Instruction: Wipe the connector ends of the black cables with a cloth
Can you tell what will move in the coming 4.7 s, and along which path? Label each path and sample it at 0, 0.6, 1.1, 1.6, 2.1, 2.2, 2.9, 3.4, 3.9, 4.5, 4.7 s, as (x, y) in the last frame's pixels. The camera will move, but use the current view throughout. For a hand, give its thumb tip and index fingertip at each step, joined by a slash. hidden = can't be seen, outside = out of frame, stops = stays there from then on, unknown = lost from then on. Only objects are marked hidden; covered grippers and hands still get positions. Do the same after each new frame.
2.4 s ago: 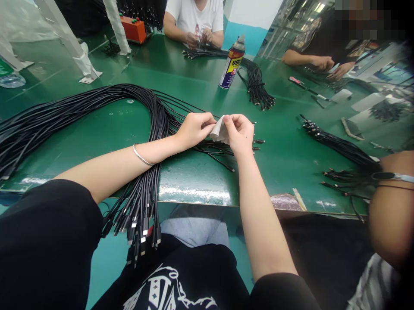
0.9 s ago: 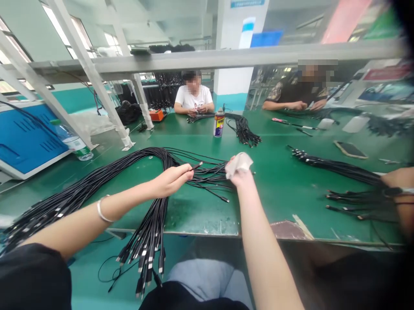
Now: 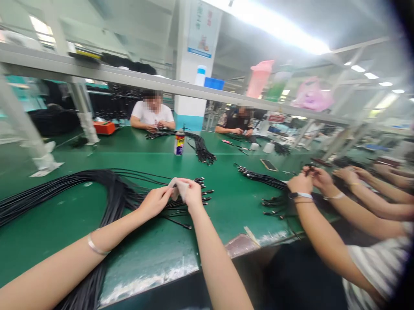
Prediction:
white wiping cloth: (179, 188) (175, 192) (175, 191) (174, 192) (174, 193) (174, 193) (174, 192) (173, 190) (174, 194) stops
left hand: (173, 190)/(173, 199) (169, 192)/(169, 187) (169, 191)/(170, 185) (169, 192)/(171, 186) (169, 194)/(171, 187) (169, 194)/(171, 187) (168, 193)/(169, 188) (170, 188)/(169, 188) (172, 188)/(172, 191) (171, 187)/(171, 195) (171, 187)/(171, 195)
right hand: (177, 180)/(176, 182) (173, 180)/(174, 188) (176, 180)/(175, 189) (176, 181)/(174, 187) (176, 182)/(174, 190) (176, 182)/(174, 191) (175, 181)/(174, 187) (175, 182)/(173, 182) (173, 185)/(174, 187) (173, 187)/(172, 189) (173, 189)/(172, 191)

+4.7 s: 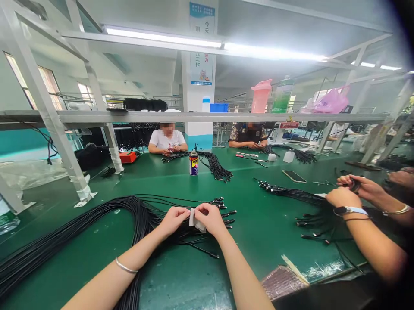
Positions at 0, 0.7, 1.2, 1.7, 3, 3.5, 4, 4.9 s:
left hand: (193, 211)/(194, 219) (193, 211)/(190, 221) (194, 212)/(188, 220) (193, 209)/(185, 220) (193, 210)/(189, 221) (193, 210)/(189, 223) (194, 219)/(189, 224) (198, 217)/(190, 215)
right hand: (195, 213)/(195, 215) (196, 214)/(196, 216) (196, 214)/(196, 215) (196, 212)/(197, 216) (197, 214)/(199, 216) stops

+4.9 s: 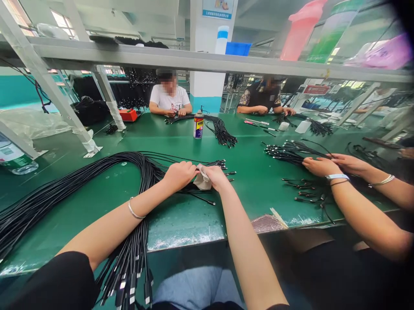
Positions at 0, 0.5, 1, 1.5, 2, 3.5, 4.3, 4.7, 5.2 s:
white wiping cloth: (202, 178) (216, 162) (219, 165) (216, 164) (214, 166) (207, 158) (208, 163) (208, 163) (201, 163)
black cable: hidden hidden hidden hidden hidden hidden (178, 237) (177, 242) (190, 163)
left hand: (199, 172)/(191, 171) (160, 203)/(165, 209) (141, 197)/(146, 203) (151, 207)/(146, 210) (154, 219)/(143, 217) (192, 140)/(189, 148) (192, 272)/(193, 270) (186, 281)/(179, 279) (192, 164)/(194, 171)
right hand: (199, 165)/(201, 174) (224, 152)/(220, 158) (233, 158)/(225, 157) (232, 155)/(222, 156) (226, 154)/(220, 156) (215, 149)/(213, 152) (217, 154)/(213, 157) (217, 153)/(215, 156) (208, 152)/(206, 156)

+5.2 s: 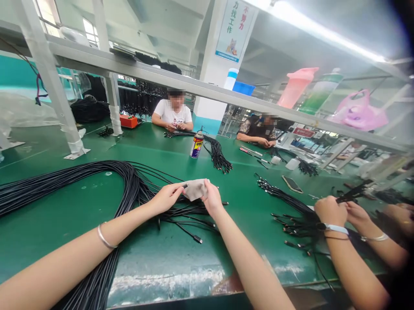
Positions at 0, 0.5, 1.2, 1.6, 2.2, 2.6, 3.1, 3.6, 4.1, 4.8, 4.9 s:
white wiping cloth: (195, 189) (191, 197) (186, 202) (186, 203) (186, 202) (188, 203) stops
black cable: (183, 187) (185, 195) (184, 196) stops
left hand: (185, 188)/(185, 196) (184, 196)/(182, 205) (186, 198)/(181, 207) (185, 199)/(183, 206) (184, 200)/(183, 204) (185, 201)/(181, 204) (184, 202)/(181, 204) (184, 202)/(181, 205) (184, 203)/(180, 205) (184, 204)/(186, 199) (184, 203)/(186, 198)
right hand: (204, 178)/(200, 182) (203, 184)/(193, 191) (191, 194)/(190, 197) (191, 196)/(191, 198) (191, 195)/(191, 198) (193, 198)/(192, 200) stops

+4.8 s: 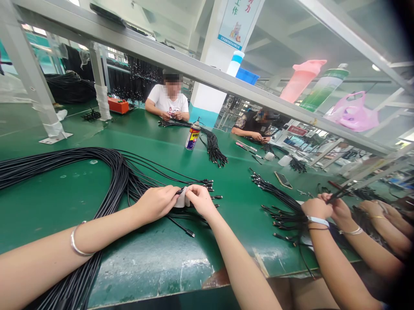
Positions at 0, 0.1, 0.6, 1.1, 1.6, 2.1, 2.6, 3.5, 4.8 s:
left hand: (177, 197)/(179, 192) (177, 196)/(179, 192) (176, 195)/(177, 192) (179, 193)/(175, 201) (179, 192)/(176, 202) (180, 194)/(177, 203) (180, 195)/(176, 205) (180, 195)/(176, 205) (180, 196)/(179, 200)

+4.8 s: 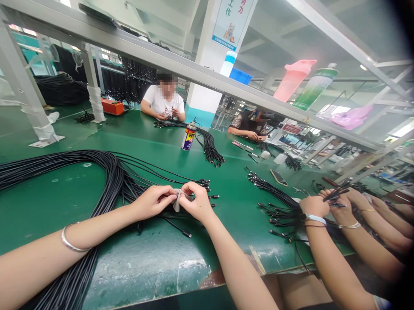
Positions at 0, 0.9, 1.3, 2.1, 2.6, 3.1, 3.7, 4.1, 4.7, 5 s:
white wiping cloth: (177, 201) (177, 199) (178, 200) (177, 198) (176, 199) (177, 197) (191, 186) (206, 183) (208, 183) (204, 180)
black cable: hidden hidden hidden hidden hidden hidden hidden hidden (89, 259) (166, 187)
left hand: (176, 197)/(175, 201) (175, 196)/(176, 195) (174, 197)/(174, 195) (173, 196)/(175, 194) (173, 195)/(172, 202) (173, 194)/(171, 202) (168, 171)/(172, 173) (128, 240)/(133, 247) (105, 287)/(89, 269) (169, 196)/(167, 198)
right hand: (182, 196)/(183, 197) (182, 192)/(182, 195) (181, 193)/(182, 195) (182, 192)/(182, 193) (182, 193)/(182, 197) (182, 191)/(180, 191) (199, 178)/(198, 180) (211, 174)/(209, 177) (213, 174)/(212, 178) (211, 174)/(210, 174)

